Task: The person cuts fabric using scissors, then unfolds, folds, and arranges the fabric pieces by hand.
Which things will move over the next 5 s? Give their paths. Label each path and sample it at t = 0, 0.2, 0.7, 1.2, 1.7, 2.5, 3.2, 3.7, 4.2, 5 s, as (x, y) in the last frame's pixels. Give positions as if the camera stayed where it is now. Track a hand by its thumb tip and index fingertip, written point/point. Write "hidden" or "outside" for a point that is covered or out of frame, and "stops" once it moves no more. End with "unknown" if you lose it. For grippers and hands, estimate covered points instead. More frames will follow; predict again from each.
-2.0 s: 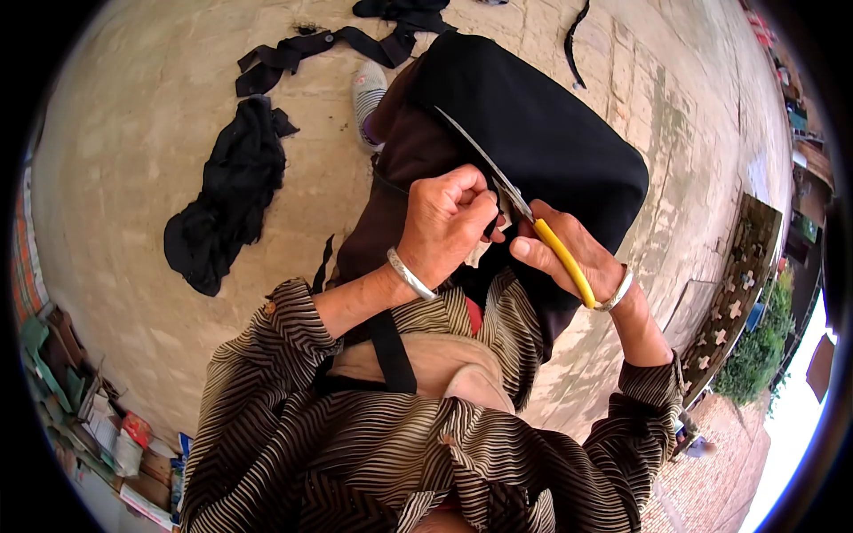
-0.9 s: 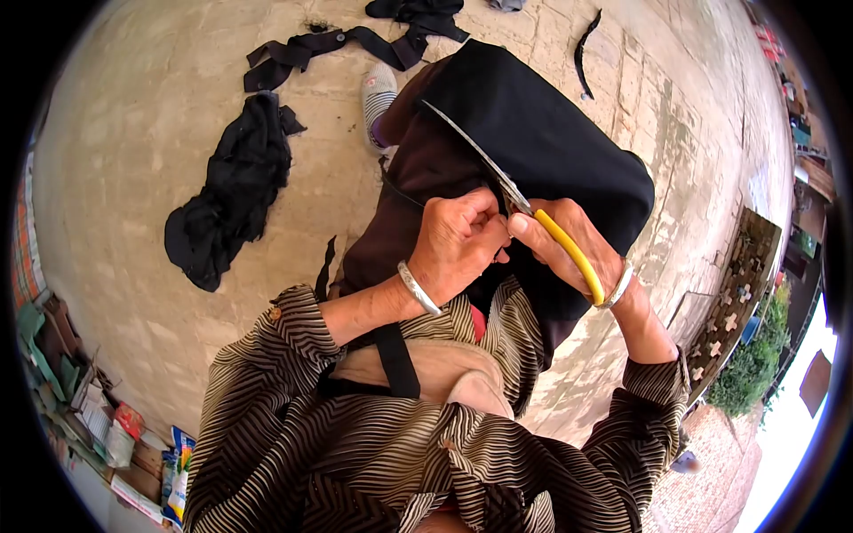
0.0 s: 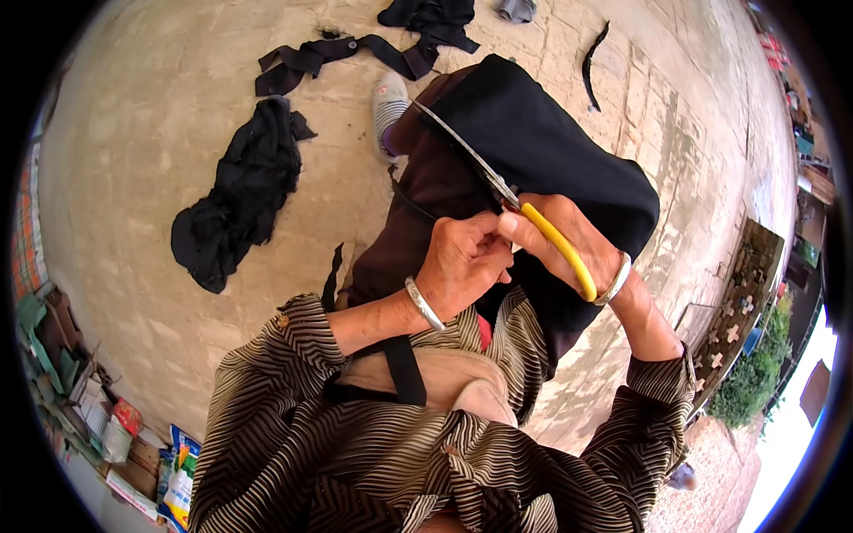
scissors with yellow and red handles: (504, 189) (498, 187) (473, 178) (465, 176) (465, 211) hidden hidden hidden hidden (564, 365)
large black fabric panel: (546, 153) (540, 149) (540, 149) (540, 149) (540, 149) (540, 149) (546, 159) (540, 180) (573, 124) (704, 118)
thin black fabric strip: (413, 205) (416, 207) (411, 212) (407, 208) (372, 194) (325, 176) stops
left hand: (497, 243)/(512, 244) (498, 254)/(519, 257) (495, 262)/(494, 267) (495, 264)/(505, 262) (413, 249)/(414, 254) (460, 151)/(445, 113) (530, 108)/(525, 107) (587, 49)/(585, 35) (730, 49)/(723, 38) unknown
right hand: (496, 220)/(530, 237) (482, 245)/(525, 226) (468, 208)/(532, 225) (466, 226)/(520, 223) (493, 274)/(539, 242) (522, 314)/(517, 319) (505, 321)/(504, 322) (560, 346)/(610, 320) (653, 316)/(664, 305) (807, 303)/(804, 287)

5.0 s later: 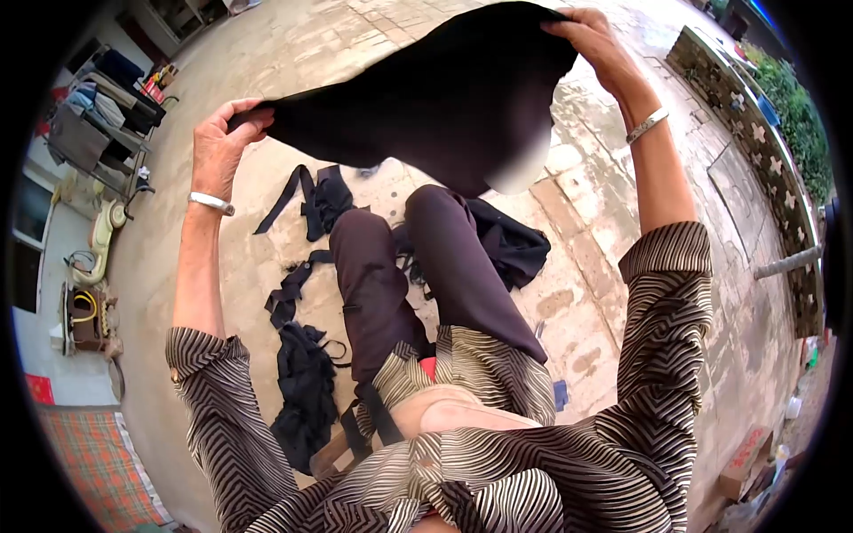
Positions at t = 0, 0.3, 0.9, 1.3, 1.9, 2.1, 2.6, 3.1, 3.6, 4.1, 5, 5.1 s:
large black fabric panel: (426, 100) (407, 99) (427, 124) (361, 170) (425, 277) (420, 281) (423, 287) (416, 282) (434, 275) (426, 275) stops
left hand: (257, 115)/(260, 103) (281, 105)/(285, 90) (272, 98)/(276, 109) (213, 213)/(225, 214) (285, 332)/(292, 325) (301, 349)/(307, 338) (342, 384)/(345, 357) (356, 383)/(356, 355) (355, 382)/(354, 354) (350, 381)/(351, 357) (339, 375)/(341, 354) (333, 367)/(334, 348)
right hand: (543, 16)/(539, 20) (578, 30)/(565, 27) (555, 76)/(559, 72) (562, 137)/(547, 127) (545, 288)/(532, 271) (554, 287)/(550, 273) (550, 281)/(535, 267) (376, 279)/(371, 269) (447, 229)/(446, 229) (399, 283)/(396, 267) (579, 236)/(573, 223) (595, 261)/(592, 244)

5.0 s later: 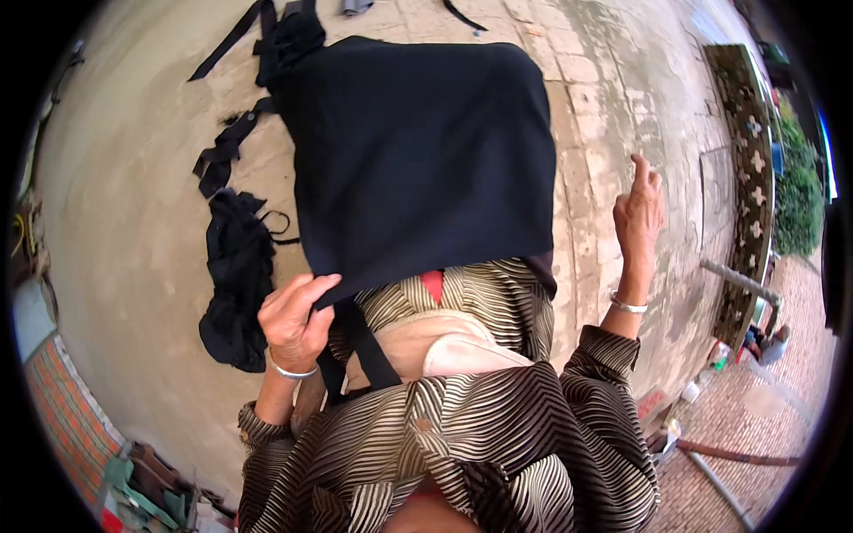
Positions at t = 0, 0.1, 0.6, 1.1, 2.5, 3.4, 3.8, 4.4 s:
large black fabric panel: (420, 157) (423, 158) (440, 145) outside (444, 147) (422, 135) (410, 132) (414, 129)
left hand: (324, 304)/(330, 276) (318, 297)/(322, 269) (290, 239)/(300, 222) unknown
right hand: (636, 188)/(637, 172) (634, 214)/(638, 196) (549, 235)/(554, 201) (725, 58)/(718, 39) (605, 199)/(594, 196) (559, 174)/(546, 175) (560, 174)/(538, 169) (656, 179)/(655, 156)

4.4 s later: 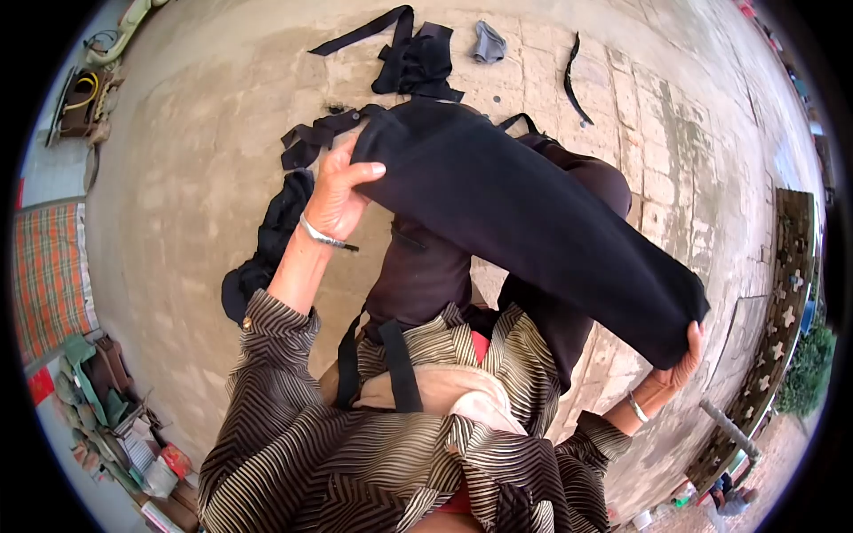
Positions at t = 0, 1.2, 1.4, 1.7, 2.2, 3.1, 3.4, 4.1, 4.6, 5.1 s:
large black fabric panel: (513, 213) (493, 229) stops
left hand: (382, 165)/(390, 130) (400, 152)/(398, 147) (389, 149)/(390, 151) (377, 143)/(383, 146) (398, 154)/(400, 142) (357, 130)/(362, 135) (356, 149)/(361, 155) (524, 133)/(500, 131) (494, 92)/(487, 93) (388, 125)/(385, 122)
right hand: (688, 326)/(696, 304) (635, 286)/(644, 279) (627, 285)/(637, 276) (609, 272)/(616, 260) (590, 267)/(595, 254) (582, 264)/(588, 250) (588, 264)/(595, 251) (598, 289)/(611, 277) (594, 283)/(608, 272) (607, 304)/(605, 301)

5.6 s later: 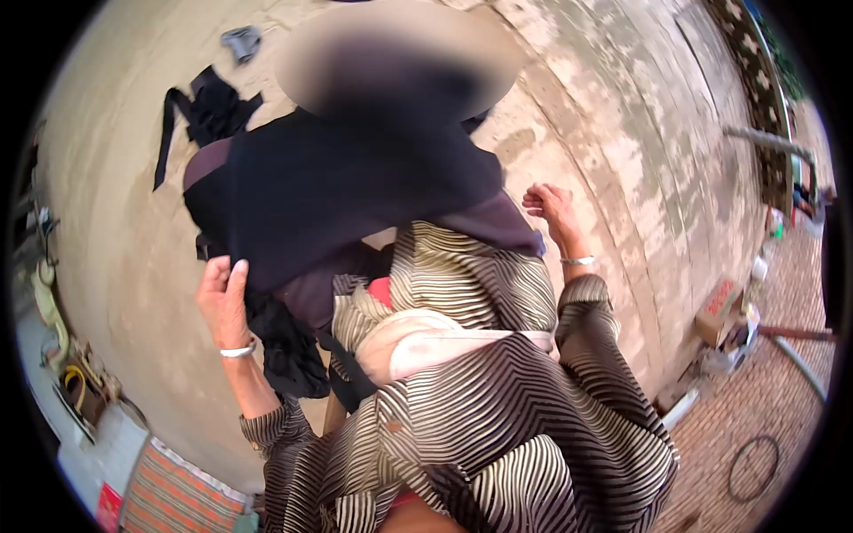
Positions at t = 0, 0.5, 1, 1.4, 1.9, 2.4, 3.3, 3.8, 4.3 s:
large black fabric panel: (346, 187) (346, 187) (342, 173) (348, 167) (373, 133) (363, 144) (382, 133) (383, 132) (300, 171)
left hand: (243, 262)/(236, 264) (243, 263)/(240, 256) (248, 265)/(239, 253) (171, 265)/(166, 264) (235, 249)/(228, 231) (183, 249)/(184, 209) (262, 231)/(246, 221) (262, 242)/(262, 253) (229, 243)/(221, 239)
right hand: (537, 185)/(529, 191) (525, 190)/(503, 206) (480, 149)/(464, 150) (555, 89)/(534, 71) (584, 105)/(572, 86) (627, 76)/(611, 51) (619, 133)/(611, 104) (625, 125)/(620, 96) (315, 153)/(287, 52)

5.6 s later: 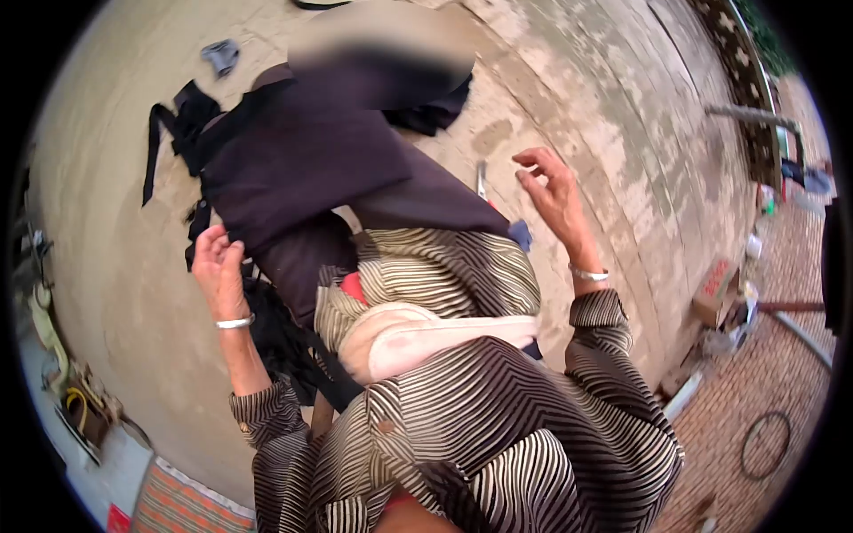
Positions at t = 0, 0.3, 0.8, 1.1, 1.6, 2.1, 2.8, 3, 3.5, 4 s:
large black fabric panel: (300, 153) (301, 145) (279, 155) (270, 162) stops
blue fabric pieces: (520, 235) (520, 235) (507, 250) (504, 249) (504, 255) (500, 259) (522, 214) (545, 188) (523, 156) (349, 193)
left hand: (236, 241)/(225, 226) (230, 217)/(218, 204) (210, 214)/(201, 204) (213, 237)/(206, 227) (217, 247)/(212, 240) (210, 245)/(206, 240) (206, 246)/(203, 241) (200, 238)/(194, 231) (385, 163)/(402, 136) (319, 189)/(327, 157)
right hand: (524, 175)/(521, 160) (562, 247)/(559, 242) (501, 248)/(499, 237) (500, 250)/(496, 241) (505, 247)/(499, 241) (505, 250)/(503, 242) (531, 213)/(521, 196) (553, 188)/(544, 165) (546, 165)/(509, 100) (377, 165)/(360, 133)

